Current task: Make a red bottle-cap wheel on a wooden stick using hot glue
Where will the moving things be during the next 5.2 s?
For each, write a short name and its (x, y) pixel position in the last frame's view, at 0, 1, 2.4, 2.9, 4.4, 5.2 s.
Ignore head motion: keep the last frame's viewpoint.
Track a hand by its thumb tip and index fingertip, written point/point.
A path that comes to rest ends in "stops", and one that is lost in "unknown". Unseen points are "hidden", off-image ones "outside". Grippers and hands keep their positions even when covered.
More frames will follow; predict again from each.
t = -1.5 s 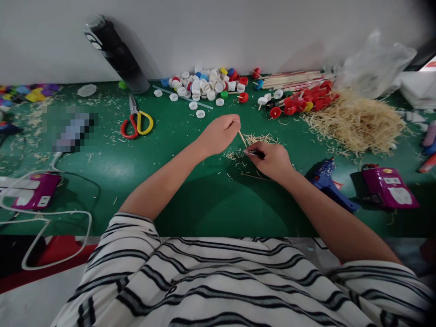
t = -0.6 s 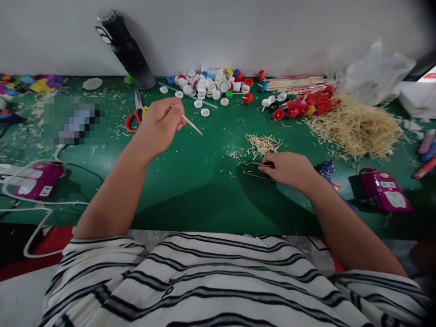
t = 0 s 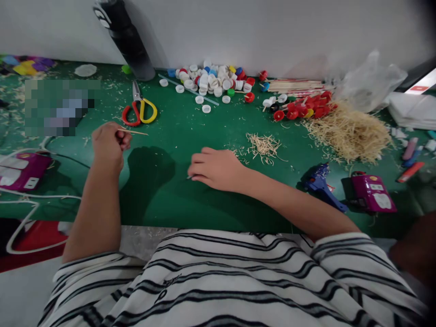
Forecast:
wooden stick: (134, 133) (128, 133) (140, 137) (141, 137) (147, 140) (144, 140)
slim utility knife: (191, 176) hidden (252, 175) (267, 167) (290, 200) (277, 161)
left hand: (124, 132)/(117, 136) (120, 130)/(116, 138) (129, 136)/(129, 140) (130, 136)/(130, 141) (134, 138)/(137, 142) (132, 140)/(134, 143)
right hand: (193, 175)/(194, 176) (234, 160)/(229, 165) (260, 192)/(249, 193) (268, 176)/(261, 178) (281, 198)/(275, 191) (233, 157)/(226, 155)

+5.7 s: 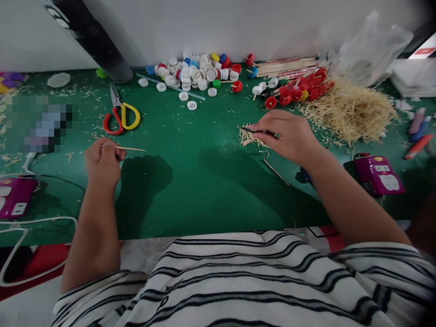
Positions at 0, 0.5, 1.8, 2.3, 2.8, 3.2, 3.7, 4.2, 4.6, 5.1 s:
wooden stick: (129, 149) (135, 149) (151, 152) (188, 148) (290, 123) (293, 139) (286, 146) (270, 121) (241, 133) (233, 140)
slim utility knife: (260, 133) hidden (256, 145) (256, 157) (280, 152) (280, 152) (280, 152) (280, 152) (259, 156) (264, 149)
left hand: (115, 148)/(119, 153) (122, 149)/(124, 155) (140, 149)/(141, 157) (181, 147)/(180, 154) (268, 109)/(262, 126) (275, 124)/(268, 142) (270, 133)/(264, 150) (270, 96)/(245, 120) (240, 124)/(229, 126) (231, 135)/(228, 136)
right hand: (253, 136)/(245, 131) (267, 179)/(260, 176) (262, 145)/(255, 146) (260, 157)/(259, 157) (241, 200)/(240, 181) (236, 200)/(243, 193) (229, 198)/(238, 194) (260, 156)/(254, 153) (256, 159)/(255, 160) (253, 156)/(250, 154)

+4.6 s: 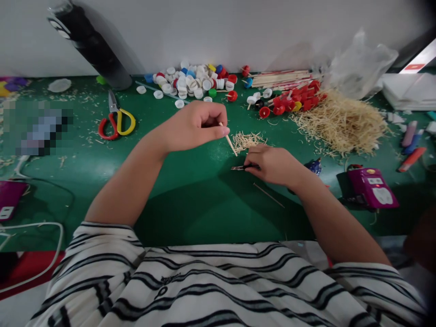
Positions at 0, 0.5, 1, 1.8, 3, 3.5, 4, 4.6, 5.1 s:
wooden stick: (230, 143) (224, 148) (227, 152) stops
slim utility knife: (246, 167) (248, 161) (239, 151) (236, 159) (233, 153) (231, 150) stops
left hand: (228, 134)/(218, 136) (222, 143)/(219, 144) (228, 146)/(224, 150) (233, 144)/(225, 150) (232, 140)/(220, 146) (231, 142)/(220, 147) (227, 139)/(216, 143) (230, 141)/(216, 143) (230, 141)/(217, 143)
right hand: (249, 168)/(248, 168) (244, 165)/(242, 162) (241, 153)/(239, 158) (239, 160)/(236, 158) (237, 156)/(240, 154) stops

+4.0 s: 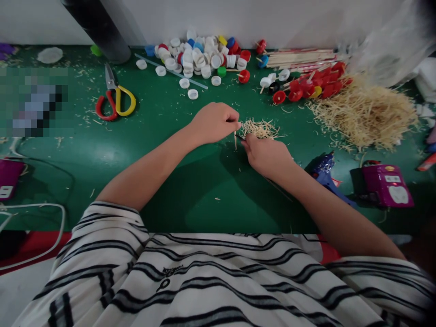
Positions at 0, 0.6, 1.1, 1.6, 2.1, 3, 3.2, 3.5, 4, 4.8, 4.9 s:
slim utility knife: (242, 138) (244, 138) (243, 137) (242, 143) (243, 145) (244, 151) (246, 151) (244, 148) (244, 150) (243, 140) (242, 140)
right hand: (244, 144)/(248, 144) (247, 142)/(250, 143) (245, 142)/(249, 143) (245, 147)/(249, 148) (247, 149)/(251, 152) (250, 154)/(251, 156) (251, 152)/(254, 155) (250, 150)/(254, 154) (249, 153)/(252, 157) (247, 143)/(251, 143) (246, 143)/(251, 144)

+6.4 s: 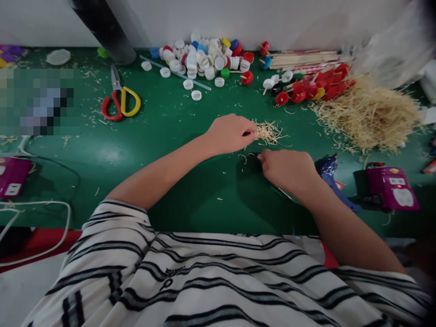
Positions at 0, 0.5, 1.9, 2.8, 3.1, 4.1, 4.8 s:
wooden stick: (245, 148) (245, 143) (241, 141) (240, 140) (240, 141) stops
slim utility knife: (257, 155) (249, 146) (253, 146) (247, 140) (249, 142) (248, 140) (253, 141)
left hand: (253, 135)/(240, 138) (246, 131)/(233, 136) (244, 131)/(229, 134) (243, 131)/(231, 138) (244, 130)/(231, 137) (245, 129)/(238, 137) (249, 130)/(240, 141)
right hand: (263, 156)/(265, 163) (252, 148)/(255, 149) (255, 146)/(254, 145) (264, 152)/(242, 145) (261, 153)/(245, 147) (256, 145)/(250, 145) (256, 144)/(256, 142)

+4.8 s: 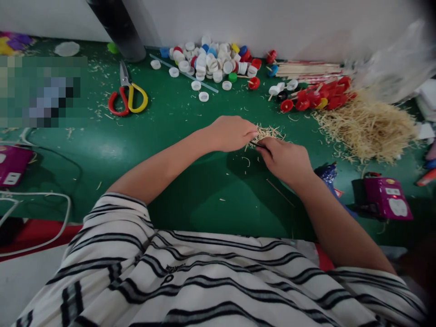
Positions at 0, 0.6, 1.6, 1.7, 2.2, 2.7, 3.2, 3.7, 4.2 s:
slim utility knife: (257, 144) (252, 143) (250, 145) (250, 147) (251, 154) (254, 156) (249, 142) (251, 151) (250, 145)
right hand: (260, 148)/(259, 146) (254, 147)/(257, 151) (252, 149)/(257, 152) (253, 150)/(257, 153) (255, 154)/(258, 159) (258, 157)/(259, 162) (253, 147)/(258, 150) (255, 152)/(258, 156) (254, 147)/(259, 149)

